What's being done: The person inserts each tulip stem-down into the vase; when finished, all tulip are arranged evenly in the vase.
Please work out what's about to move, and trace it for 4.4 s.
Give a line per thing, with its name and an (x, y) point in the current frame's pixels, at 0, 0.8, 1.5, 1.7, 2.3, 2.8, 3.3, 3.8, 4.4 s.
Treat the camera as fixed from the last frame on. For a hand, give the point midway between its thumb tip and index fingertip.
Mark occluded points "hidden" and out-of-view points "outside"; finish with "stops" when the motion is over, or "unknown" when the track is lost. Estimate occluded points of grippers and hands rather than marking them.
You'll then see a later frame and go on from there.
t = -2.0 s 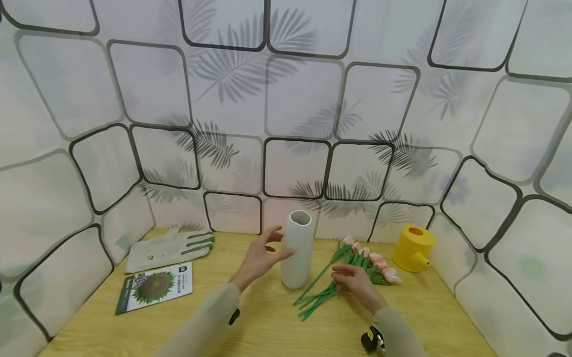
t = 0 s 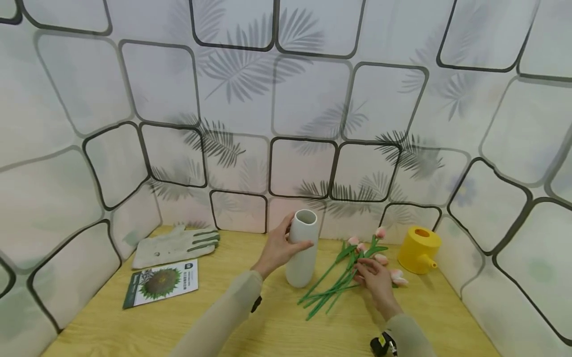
pink tulip with green stem: (366, 255) (377, 240) (387, 221) (388, 217) (385, 197) (369, 183) (346, 179) (337, 184) (325, 187)
right hand: (359, 261) (368, 241) (380, 219) (381, 215) (376, 196) (359, 184) (337, 184) (329, 189) (318, 196)

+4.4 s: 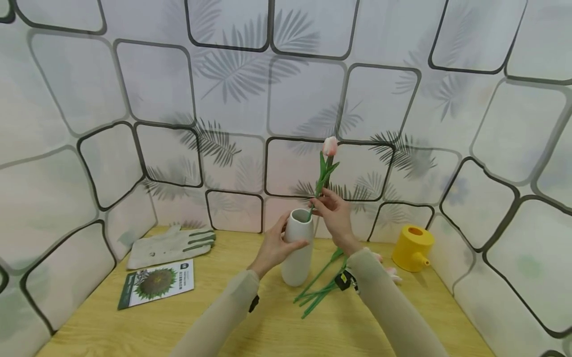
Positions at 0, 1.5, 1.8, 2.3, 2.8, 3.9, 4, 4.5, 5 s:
pink tulip with green stem: (320, 186) (296, 215) stops
right hand: (313, 195) (300, 210) (305, 207) (322, 216) (337, 237) (352, 279) stops

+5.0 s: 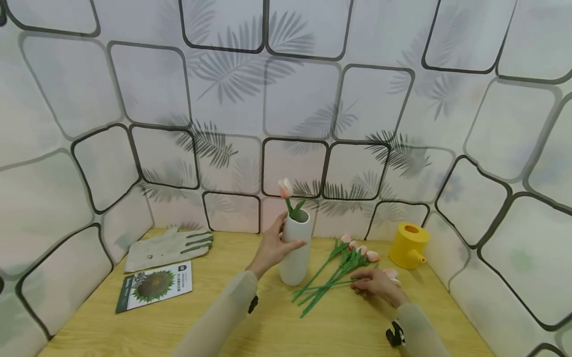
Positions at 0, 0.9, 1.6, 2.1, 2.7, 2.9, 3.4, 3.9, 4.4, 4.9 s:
pink tulip with green stem: (357, 282) (367, 252) (371, 227) (380, 210) (382, 197) (379, 190) (360, 175) (348, 168) (320, 181) (308, 192)
right hand: (352, 280) (362, 248) (368, 225) (378, 207) (382, 193) (378, 187) (352, 175) (341, 169) (316, 185) (307, 197)

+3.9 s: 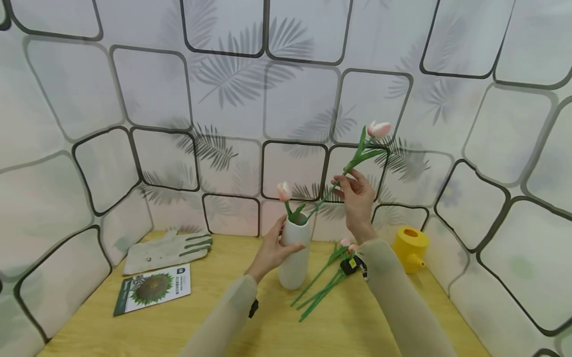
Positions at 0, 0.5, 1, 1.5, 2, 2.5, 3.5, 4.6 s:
pink tulip with green stem: (347, 171) (319, 184) (307, 194) (303, 200) (301, 202) (296, 214) stops
right hand: (340, 172) (315, 188) (306, 199) (302, 204) (301, 206) (301, 207) (322, 224) (345, 267)

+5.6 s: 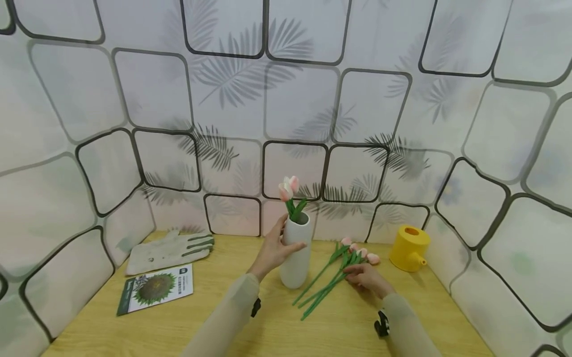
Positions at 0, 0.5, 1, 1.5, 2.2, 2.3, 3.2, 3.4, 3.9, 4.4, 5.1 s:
pink tulip with green stem: (347, 274) (354, 267) (360, 257) (364, 244) (373, 228) (376, 227) (382, 204) (379, 198) (366, 178) (358, 175) (325, 182)
right hand: (345, 275) (351, 265) (356, 258) (360, 247) (370, 228) (373, 225) (377, 203) (374, 197) (358, 181) (349, 178) (320, 189)

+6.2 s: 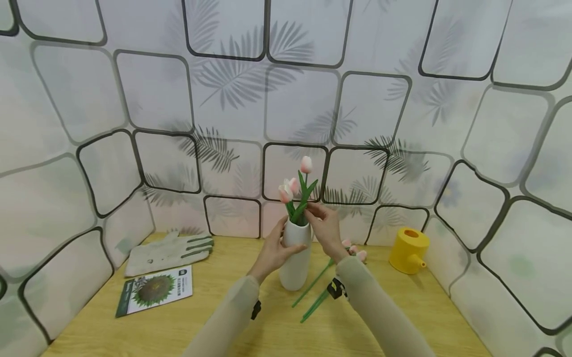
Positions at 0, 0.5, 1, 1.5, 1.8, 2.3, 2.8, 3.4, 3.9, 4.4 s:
pink tulip with green stem: (304, 201) (302, 208) (302, 209) stops
right hand: (303, 206) (303, 207) (304, 208) (306, 212) (311, 217) (322, 234) (333, 253) (339, 268) (341, 276) (342, 278)

